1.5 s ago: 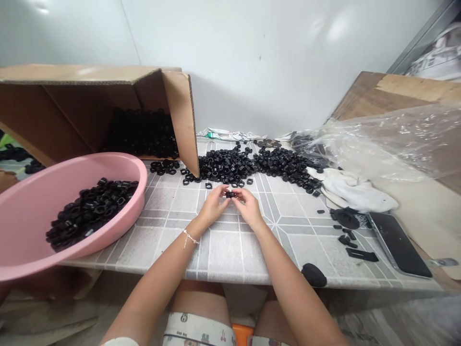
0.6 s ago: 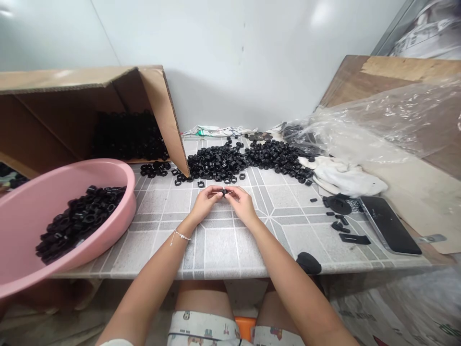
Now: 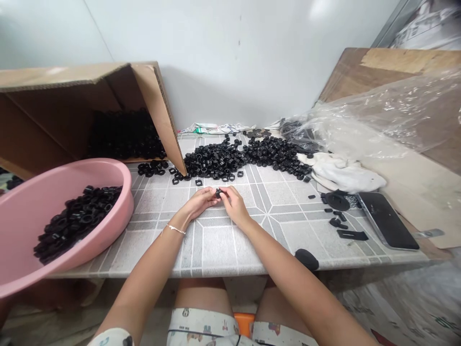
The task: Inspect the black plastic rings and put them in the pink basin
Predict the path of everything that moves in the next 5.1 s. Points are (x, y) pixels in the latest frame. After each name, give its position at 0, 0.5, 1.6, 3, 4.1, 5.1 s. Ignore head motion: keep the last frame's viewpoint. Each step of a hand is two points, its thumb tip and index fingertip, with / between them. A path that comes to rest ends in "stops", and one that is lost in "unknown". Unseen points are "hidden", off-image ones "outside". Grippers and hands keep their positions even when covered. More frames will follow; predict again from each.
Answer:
right hand: (221, 194)/(217, 191) (217, 198)/(214, 187) (225, 190)/(221, 189) (226, 193)/(222, 189) (231, 183)/(225, 187) (228, 187)/(225, 188)

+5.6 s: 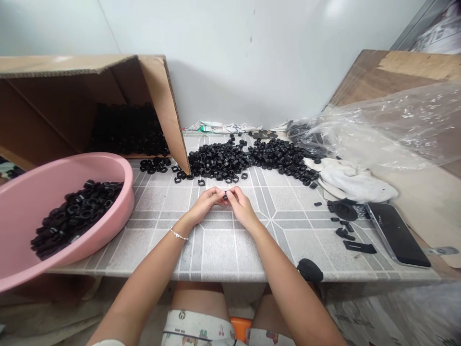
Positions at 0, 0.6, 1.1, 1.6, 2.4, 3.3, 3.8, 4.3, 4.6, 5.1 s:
black plastic ring: (225, 197) (227, 196) (227, 195) (228, 196) (141, 167) hidden hidden hidden hidden hidden
black plastic ring: (202, 183) (202, 183) (202, 183) (202, 183) (202, 183) (202, 182) (202, 181) (202, 182) (202, 188) (209, 189)
left hand: (226, 193)/(224, 198) (231, 199)/(228, 195) (229, 195)/(227, 194) (229, 197)/(229, 196) (140, 169)/(147, 161) (205, 191)/(209, 188) (204, 192)/(208, 188) (202, 190)/(207, 181) (202, 192)/(208, 182) (211, 194)/(217, 183)
right hand: (228, 192)/(227, 198) (231, 190)/(229, 202) (231, 190)/(230, 201) (228, 191)/(236, 203) (230, 190)/(227, 201) (224, 196)/(224, 206) (223, 196)/(224, 207) (261, 176)/(260, 178) (278, 175)/(282, 172) (257, 177)/(258, 175)

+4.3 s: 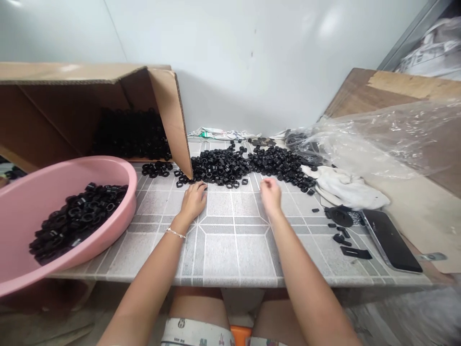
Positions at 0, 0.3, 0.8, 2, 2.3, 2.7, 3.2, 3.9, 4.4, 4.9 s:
black plastic ring: (205, 186) (203, 193) (210, 194) (220, 201) (225, 202) (219, 199) (219, 191) (221, 202) (221, 205) (224, 203)
left hand: (204, 194)/(208, 186) (203, 196)/(209, 186) (213, 198)/(219, 188) (226, 204)/(222, 200) (226, 201)/(224, 197) (222, 201)/(217, 196) (225, 196)/(218, 193) (225, 199)/(222, 202) (222, 197)/(222, 205) (227, 202)/(226, 205)
right hand: (262, 182)/(260, 183) (278, 181)/(282, 178) (258, 183)/(259, 181) (223, 204)/(225, 201) (236, 191)/(231, 207) (232, 194)/(227, 197) (239, 192)/(231, 194) (226, 197)/(223, 198) (223, 201)/(226, 209) (228, 197)/(230, 208)

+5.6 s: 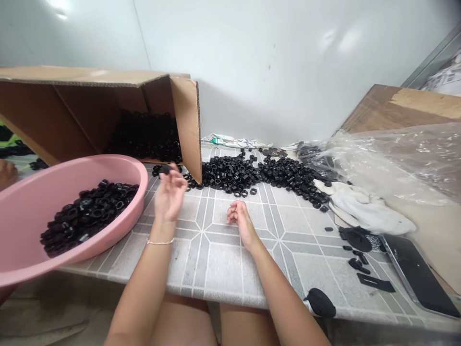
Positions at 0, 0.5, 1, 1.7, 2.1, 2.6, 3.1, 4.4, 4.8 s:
black plastic ring: (165, 169) (138, 170) hidden hidden hidden hidden hidden hidden hidden
black plastic ring: hidden hidden hidden (203, 189) (234, 208) (232, 206) (235, 208) (232, 202) (232, 203)
left hand: (167, 173)/(173, 169) (138, 175)/(140, 166) (176, 177)/(182, 173) (206, 192)/(205, 187) (232, 215)/(238, 206) (234, 211)/(232, 198) (236, 209)/(235, 206) (232, 203)/(230, 200) (232, 204)/(228, 200)
right hand: (240, 202)/(231, 207) (227, 210)/(218, 214) (226, 211)/(219, 214) (264, 178)/(259, 175) (254, 185)/(249, 179) (235, 210)/(234, 204) (236, 212)/(238, 207) (238, 207)/(235, 204) (239, 207)/(237, 204)

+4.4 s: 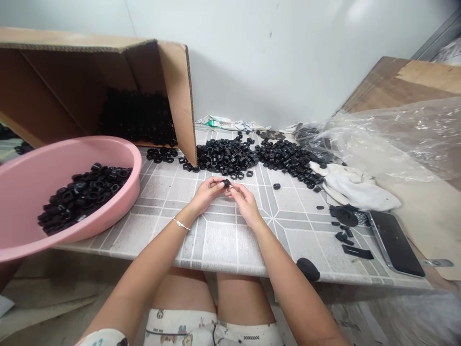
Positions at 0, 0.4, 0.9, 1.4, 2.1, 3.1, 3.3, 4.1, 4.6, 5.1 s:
black plastic ring: (226, 184) (227, 184) (226, 185) (229, 188) (229, 193) (233, 190) (233, 190) (213, 167) hidden hidden
left hand: (226, 184)/(224, 181) (226, 185)/(223, 182) (225, 186)/(222, 183) (227, 187)/(225, 184) (231, 187)/(229, 193) (233, 188)/(231, 190) (236, 192)/(233, 191) (214, 173)/(211, 166) (151, 153)/(155, 151) (235, 195)/(235, 193)
right hand: (232, 188)/(230, 185) (233, 188)/(231, 186) (230, 192)/(230, 185) (231, 191)/(229, 188) (234, 189)/(235, 199) (232, 189)/(232, 195) (236, 188)/(236, 197) (243, 182)/(234, 192) (235, 186)/(231, 194) (275, 192)/(275, 189)

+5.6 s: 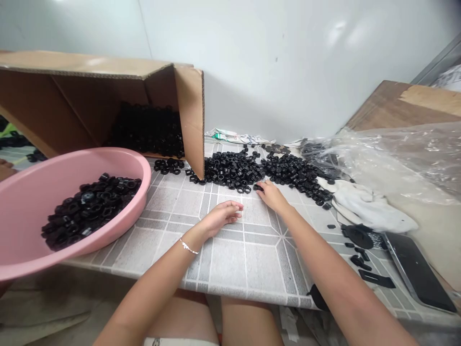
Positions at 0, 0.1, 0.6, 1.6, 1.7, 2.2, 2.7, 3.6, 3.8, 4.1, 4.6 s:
black plastic ring: (259, 186) (258, 185) (242, 200) (237, 198) (238, 199) (238, 200) (242, 205) (235, 197) (235, 197) (239, 204) (240, 209)
black plastic ring: (256, 187) (256, 185) (239, 204) (236, 197) (236, 198) (236, 199) (241, 205) (235, 197) (234, 198) (239, 204) (241, 209)
left hand: (240, 208)/(241, 208) (239, 208)/(241, 209) (239, 209)/(243, 196) (238, 202)/(235, 192) (238, 202)/(236, 193) (238, 203)/(236, 195) (240, 210)/(241, 201) (237, 202)/(232, 196) (237, 201)/(231, 194) (242, 205)/(240, 203) (243, 208)/(242, 209)
right hand: (258, 190)/(254, 185) (258, 189)/(254, 185) (243, 206)/(240, 204) (241, 200)/(240, 196) (240, 200)/(241, 196) (240, 203)/(239, 196) (246, 196)/(241, 212) (246, 197)/(236, 196) (247, 196)/(238, 200) (240, 203)/(237, 200) (241, 203)/(241, 211)

